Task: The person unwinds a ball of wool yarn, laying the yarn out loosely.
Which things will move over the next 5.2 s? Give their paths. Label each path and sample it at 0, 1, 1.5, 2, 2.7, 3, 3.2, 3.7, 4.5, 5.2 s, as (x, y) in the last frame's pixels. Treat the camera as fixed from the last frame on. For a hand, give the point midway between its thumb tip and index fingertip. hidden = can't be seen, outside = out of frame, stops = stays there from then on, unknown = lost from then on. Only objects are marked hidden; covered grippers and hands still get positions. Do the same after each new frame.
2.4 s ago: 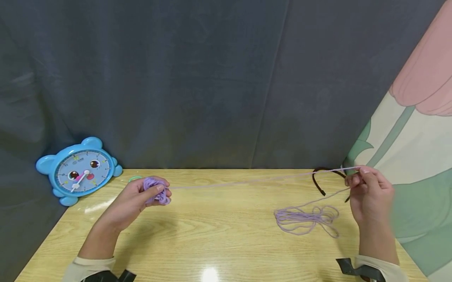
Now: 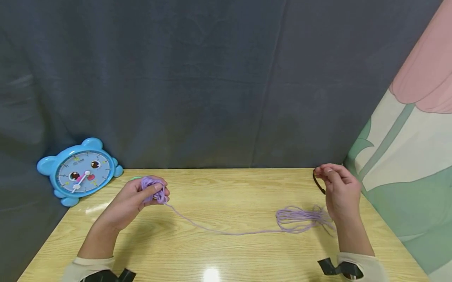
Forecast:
right hand: (329, 167) (234, 185) (208, 195) (189, 208) (186, 216) (187, 219) (189, 220) (214, 206) (251, 187) (282, 174)

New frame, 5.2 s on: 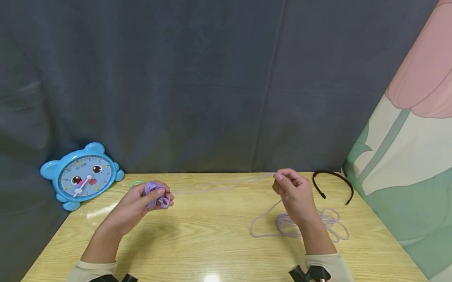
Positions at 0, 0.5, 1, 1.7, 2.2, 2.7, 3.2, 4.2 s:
ball of purple yarn: (157, 196) (156, 195) (154, 195) (154, 195) (152, 193) (152, 193) (152, 193) (152, 188)
left hand: (172, 192) (171, 191) (169, 191) (168, 190) (167, 190) (167, 189) (161, 187) (164, 183)
right hand: (281, 178) (296, 173) (314, 170) (338, 168) (351, 169) (353, 169) (348, 168) (372, 173)

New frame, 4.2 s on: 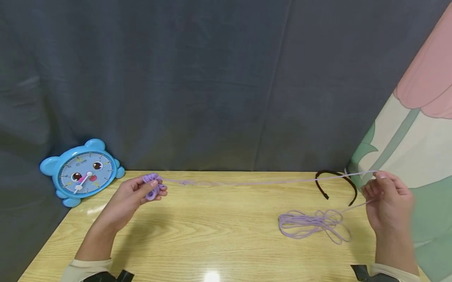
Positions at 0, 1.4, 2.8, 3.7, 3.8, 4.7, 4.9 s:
ball of purple yarn: (153, 186) (151, 186) (159, 189) (162, 191) (162, 190) (159, 190) (159, 191)
left hand: (165, 182) (164, 182) (173, 186) stops
right hand: (379, 175) (387, 175) (209, 187) (191, 201) (194, 199) (229, 185) (236, 183)

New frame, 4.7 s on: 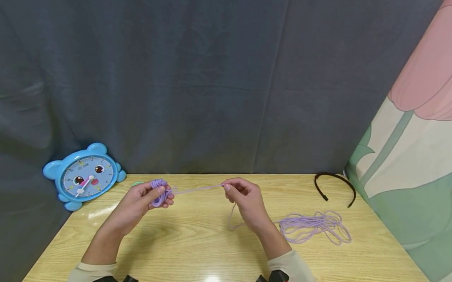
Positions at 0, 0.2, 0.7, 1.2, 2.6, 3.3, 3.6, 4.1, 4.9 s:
ball of purple yarn: (160, 193) (160, 193) (159, 192) (158, 192) (157, 192) (153, 191) (149, 188) (134, 176) (126, 176)
left hand: (174, 189) (173, 189) (173, 189) (173, 189) (170, 189) (166, 187) (163, 186) (144, 172) (129, 169)
right hand: (229, 187) (235, 185) (256, 183) (276, 175) (318, 166) (331, 164) (337, 163) stops

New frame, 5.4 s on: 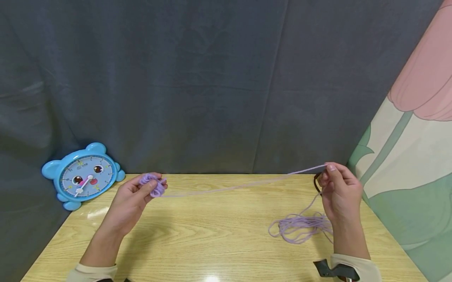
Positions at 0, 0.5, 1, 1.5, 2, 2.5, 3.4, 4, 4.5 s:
ball of purple yarn: (153, 186) (158, 189) (154, 183) (143, 221) (156, 213) (157, 211) (151, 202) stops
left hand: (163, 179) (166, 183) (159, 178) (155, 217) (166, 208) (167, 207) (159, 198) stops
right hand: (332, 165) (329, 166) (315, 176) (338, 172) (359, 168) (378, 171) (397, 177) (364, 188) (306, 182)

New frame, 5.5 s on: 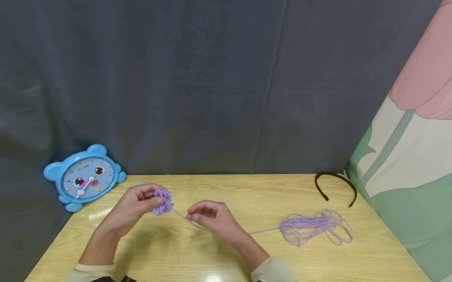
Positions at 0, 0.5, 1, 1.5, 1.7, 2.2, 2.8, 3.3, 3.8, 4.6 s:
ball of purple yarn: (162, 202) (163, 202) (162, 202) (164, 204) (164, 205) (162, 205) (159, 203) (156, 202) (153, 201) (151, 201)
left hand: (170, 196) (171, 196) (168, 197) (171, 200) (171, 200) (170, 199) (168, 198) (164, 197) (162, 196) (158, 195)
right hand: (196, 215) (194, 224) (218, 203) (236, 198) (244, 195) (265, 185) (284, 178) (304, 179) (334, 175) (370, 174)

